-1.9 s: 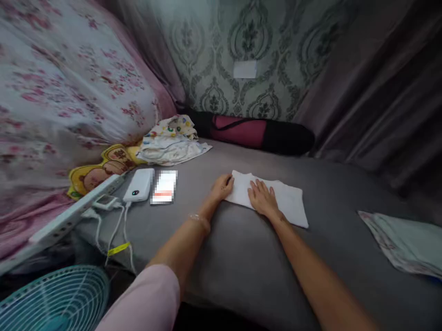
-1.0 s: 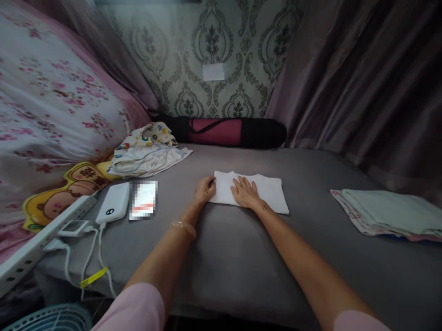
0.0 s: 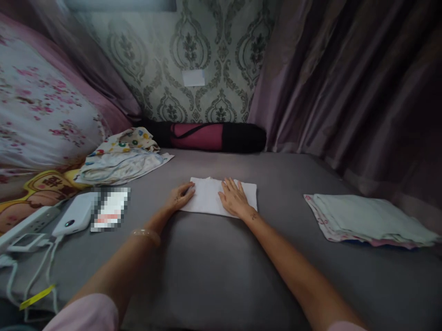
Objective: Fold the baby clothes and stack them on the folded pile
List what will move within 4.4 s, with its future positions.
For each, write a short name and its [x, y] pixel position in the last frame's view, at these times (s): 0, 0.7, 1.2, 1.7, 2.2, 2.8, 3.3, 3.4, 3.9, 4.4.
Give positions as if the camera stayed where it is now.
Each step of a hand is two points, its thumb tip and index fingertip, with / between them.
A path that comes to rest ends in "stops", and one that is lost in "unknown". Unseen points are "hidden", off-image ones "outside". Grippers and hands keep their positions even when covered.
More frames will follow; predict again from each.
left hand: [195, 191]/[195, 185] [200, 191]/[196, 187] [200, 191]/[196, 187] [200, 191]/[196, 187] [198, 192]/[195, 187] [194, 191]/[195, 186] [216, 193]/[217, 184] [216, 192]/[217, 184] [213, 186]/[216, 181] [202, 182]/[201, 180]
right hand: [219, 193]/[221, 183] [235, 196]/[240, 187] unknown

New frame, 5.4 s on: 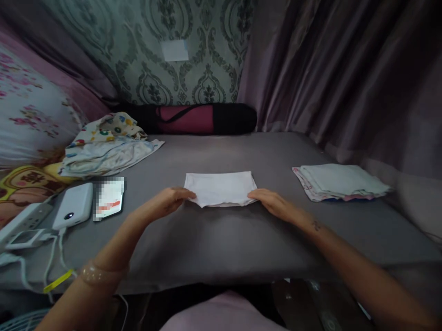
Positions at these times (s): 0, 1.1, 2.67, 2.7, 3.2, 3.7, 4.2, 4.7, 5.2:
plain white baby garment: [220, 188] [219, 191] [220, 191] [221, 191] [219, 192] [217, 191] [298, 178] [342, 172] [337, 175]
left hand: [185, 200]/[198, 198] [215, 186]/[211, 176] [213, 194]/[210, 183] [210, 192]/[207, 182] [194, 187]/[186, 190] [202, 178]/[195, 176] [286, 158]/[279, 153] [326, 167]/[320, 157] [323, 176]/[313, 168]
right hand: [262, 200]/[246, 197] [222, 184]/[219, 174] [232, 188]/[228, 179] [235, 185]/[231, 176] [250, 184]/[253, 190] [251, 186]/[251, 183] [346, 175]/[343, 161] [398, 168]/[378, 162] [387, 165]/[377, 166]

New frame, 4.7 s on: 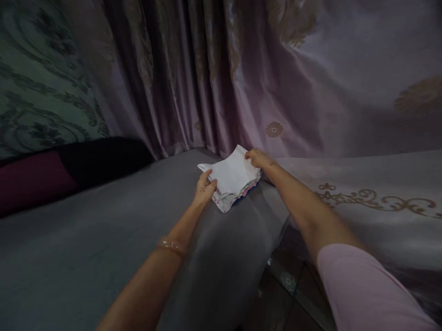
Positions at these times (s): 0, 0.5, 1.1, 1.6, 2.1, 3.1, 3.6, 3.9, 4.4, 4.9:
left hand: [216, 180]/[211, 170] [220, 185]/[213, 180] [222, 190]/[219, 183] [168, 212]/[167, 206] [65, 281]/[68, 267] [62, 277]/[66, 264] outside unknown
right hand: [253, 160]/[245, 159] [249, 159]/[247, 161] [247, 162]/[245, 163] [233, 164]/[237, 165] [215, 174]/[215, 170] unknown

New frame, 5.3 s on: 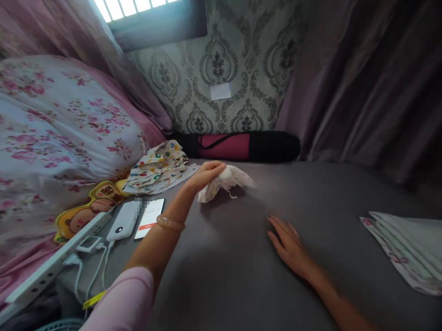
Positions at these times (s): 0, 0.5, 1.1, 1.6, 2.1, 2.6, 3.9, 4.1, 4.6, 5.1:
baby top with blue trim: [224, 180] [234, 205] [271, 224] [270, 220] [276, 209] [270, 208] [257, 198] [262, 208] [268, 178] [270, 178]
left hand: [226, 167]/[226, 173] [268, 238]/[268, 229] [257, 207]/[261, 208] [251, 206]/[256, 205] [246, 197]/[245, 195] [242, 193]/[241, 199] [234, 168]/[232, 167] [229, 154]/[228, 157] [239, 151]/[237, 155] [245, 147]/[243, 150]
right hand: [270, 233]/[266, 218] [278, 224]/[270, 220] [302, 218]/[295, 221] [271, 203]/[270, 206] [299, 190]/[295, 191] [292, 193]/[290, 198] [300, 179]/[294, 180] [315, 169]/[304, 170] [304, 171]/[303, 172] [305, 162]/[301, 162]

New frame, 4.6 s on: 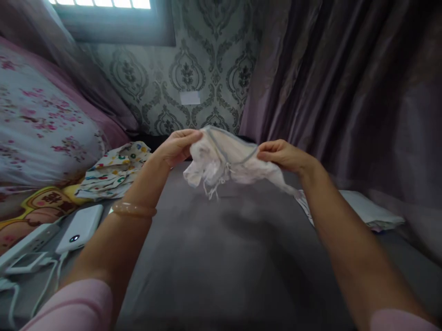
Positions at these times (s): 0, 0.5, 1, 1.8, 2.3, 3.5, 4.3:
baby top with blue trim: [231, 165] [232, 165] [231, 173] [233, 197] [224, 229] [222, 207] [225, 204]
left hand: [208, 144]/[207, 148] [213, 141]/[212, 144] [212, 140]/[211, 144] [186, 145]/[190, 143] [205, 188]/[203, 194] [210, 185]/[210, 180] [237, 184]/[240, 183]
right hand: [253, 157]/[253, 159] [253, 151]/[252, 152] [253, 139]/[254, 143] [276, 151]/[272, 151] [239, 190]/[243, 193] [229, 184]/[229, 180] [263, 194]/[267, 197]

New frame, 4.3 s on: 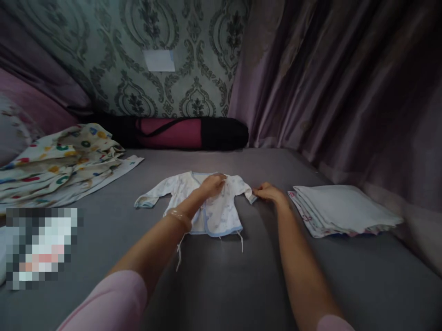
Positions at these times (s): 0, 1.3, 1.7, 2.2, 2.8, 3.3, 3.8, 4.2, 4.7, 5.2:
baby top with blue trim: [209, 206] [202, 203] [204, 203] [206, 205] [200, 204] [202, 201] [202, 202] [205, 200] [199, 205] [201, 203]
left hand: [222, 182]/[227, 180] [235, 187]/[233, 179] [233, 186]/[233, 177] [152, 190]/[145, 187] [139, 190]/[143, 185] [129, 188]/[124, 193] [128, 181]/[128, 178] [128, 186]/[130, 180] [166, 185]/[170, 185] [195, 224]/[192, 217]
right hand: [252, 192]/[257, 195] [264, 178]/[262, 175] [234, 186]/[235, 178] [234, 186]/[236, 178] [189, 174]/[188, 169] [176, 178]/[176, 175] [168, 184]/[175, 175] [166, 184]/[173, 175] [205, 199]/[206, 205] [207, 218]/[205, 213]

